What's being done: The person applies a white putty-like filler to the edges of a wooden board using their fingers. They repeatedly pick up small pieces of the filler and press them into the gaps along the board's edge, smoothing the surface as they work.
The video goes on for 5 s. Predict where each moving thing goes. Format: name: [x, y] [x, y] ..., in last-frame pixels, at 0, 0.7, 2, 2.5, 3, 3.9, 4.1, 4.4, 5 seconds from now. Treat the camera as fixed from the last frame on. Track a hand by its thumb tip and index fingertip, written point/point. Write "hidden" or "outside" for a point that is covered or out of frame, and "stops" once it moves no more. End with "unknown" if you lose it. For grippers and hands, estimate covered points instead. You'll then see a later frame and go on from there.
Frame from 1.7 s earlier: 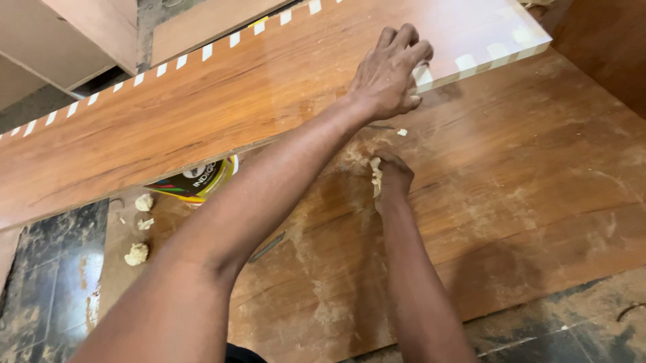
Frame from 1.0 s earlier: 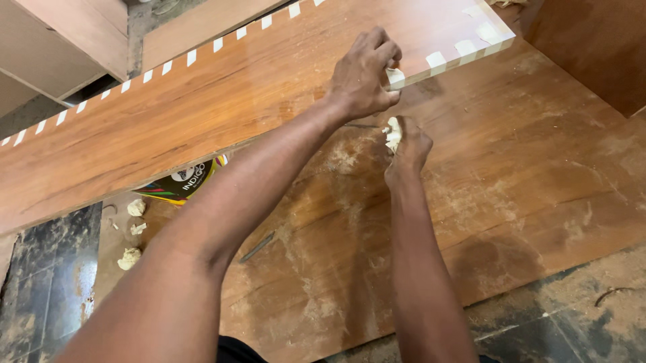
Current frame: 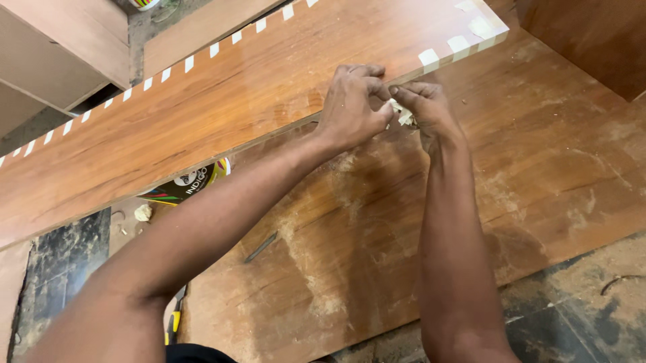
crumpled wad of masking tape: [404, 114] [403, 140] [429, 106] [434, 107] [436, 117] [423, 123] [425, 122] [420, 122] [445, 94]
left hand: [383, 108]/[383, 109] [334, 91]/[363, 58] [424, 74]/[420, 60] [418, 107]/[419, 94] [382, 82]/[390, 60] [443, 64]/[454, 33] [443, 61]/[449, 37] [441, 57]/[446, 31] [442, 39]/[443, 31]
right hand: [394, 89]/[391, 93] [407, 129]/[407, 121] [454, 74]/[433, 80] [429, 75]/[426, 83] [426, 87]/[425, 85] [449, 110]/[436, 107] [446, 108]/[436, 105] [441, 105]/[431, 106] [483, 64]/[456, 72]

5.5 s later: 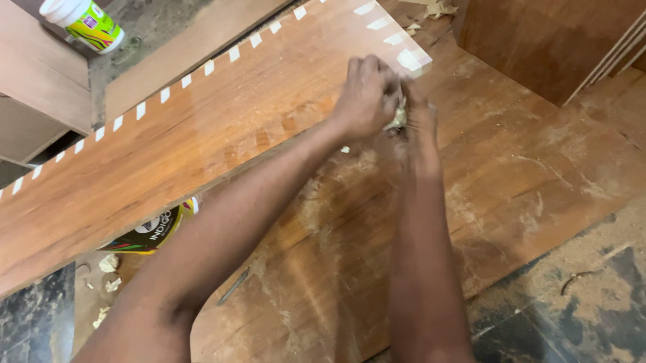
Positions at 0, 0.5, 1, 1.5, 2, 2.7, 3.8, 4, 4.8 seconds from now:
long wooden board with taped edges: [197, 134] [197, 134] [197, 134] [197, 134] [197, 134] [197, 134] [175, 173] [144, 185] [206, 206]
crumpled wad of masking tape: [398, 116] [384, 125] [372, 151] [379, 139] [412, 107] [397, 112] hidden hidden hidden
left hand: [394, 92]/[391, 91] [405, 82]/[404, 46] [415, 81]/[410, 52] [419, 61]/[401, 59] [416, 73]/[407, 71] [400, 143]/[395, 127] [359, 121]/[358, 106] [341, 112]/[336, 97] [348, 200]/[356, 174]
right hand: [407, 76]/[396, 87] [392, 104]/[390, 87] [378, 136]/[376, 135] [385, 122]/[379, 123] [432, 79]/[416, 79] [401, 97]/[397, 87] [313, 161]/[313, 155] [330, 157]/[331, 149] [306, 113]/[302, 99]

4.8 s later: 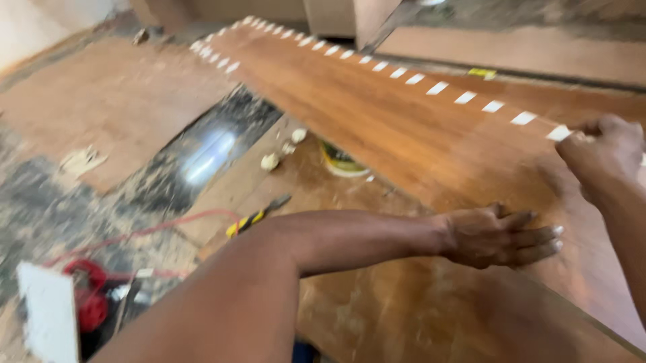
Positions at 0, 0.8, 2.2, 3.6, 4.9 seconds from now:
long wooden board with taped edges: [399, 131] [375, 156] [319, 210] [310, 301] [310, 301]
crumpled wad of masking tape: hidden hidden [392, 177] outside outside
left hand: [510, 250]/[553, 243] [369, 268]/[392, 256] [230, 215]/[250, 197] outside/[102, 362] outside
right hand: [569, 145]/[584, 130] [321, 184]/[326, 167] [388, 157]/[397, 161] outside outside

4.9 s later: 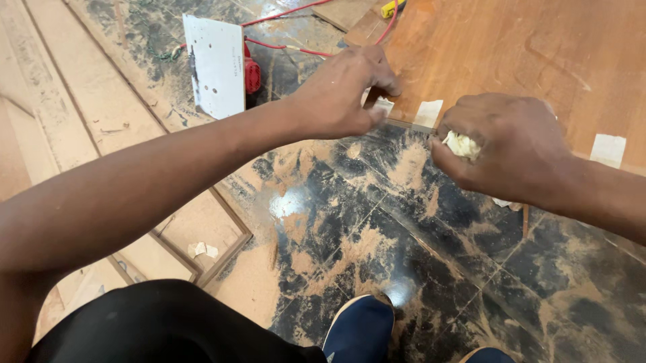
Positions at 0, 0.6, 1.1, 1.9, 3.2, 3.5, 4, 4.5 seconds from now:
crumpled wad of masking tape: [461, 145] [399, 161] [391, 163] [381, 164] [403, 161] [412, 161] hidden hidden
left hand: [382, 111]/[386, 94] [359, 140]/[360, 132] [380, 158]/[382, 141] [419, 143]/[415, 97] [406, 98]/[410, 91] [381, 133]/[401, 116] [431, 178]/[426, 154] [470, 173]/[485, 113]
right hand: [434, 148]/[443, 143] [390, 124]/[376, 146] [387, 123]/[397, 134] [382, 151]/[381, 152] [436, 124]/[416, 132] [425, 122]/[408, 125] [435, 143]/[434, 136] [445, 199]/[421, 187]

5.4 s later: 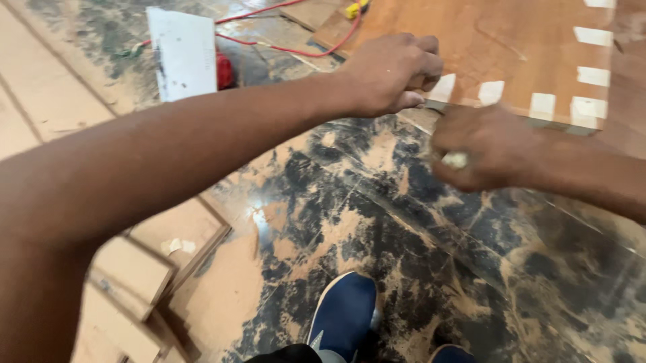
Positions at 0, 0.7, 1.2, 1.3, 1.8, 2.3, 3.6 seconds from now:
crumpled wad of masking tape: [455, 159] [468, 68] [468, 92] [477, 92] [482, 77] [479, 72] [460, 75]
left hand: [416, 103]/[420, 86] [428, 78]/[434, 59] [425, 80]/[434, 71] [421, 87]/[433, 72] [416, 91]/[415, 72] [429, 63]/[436, 56] [422, 87]/[429, 69]
right hand: [439, 148]/[451, 153] [447, 105]/[477, 64] [450, 114]/[465, 84] [458, 111]/[476, 78] [452, 102]/[464, 74] [448, 90]/[451, 68] [436, 91]/[453, 66]

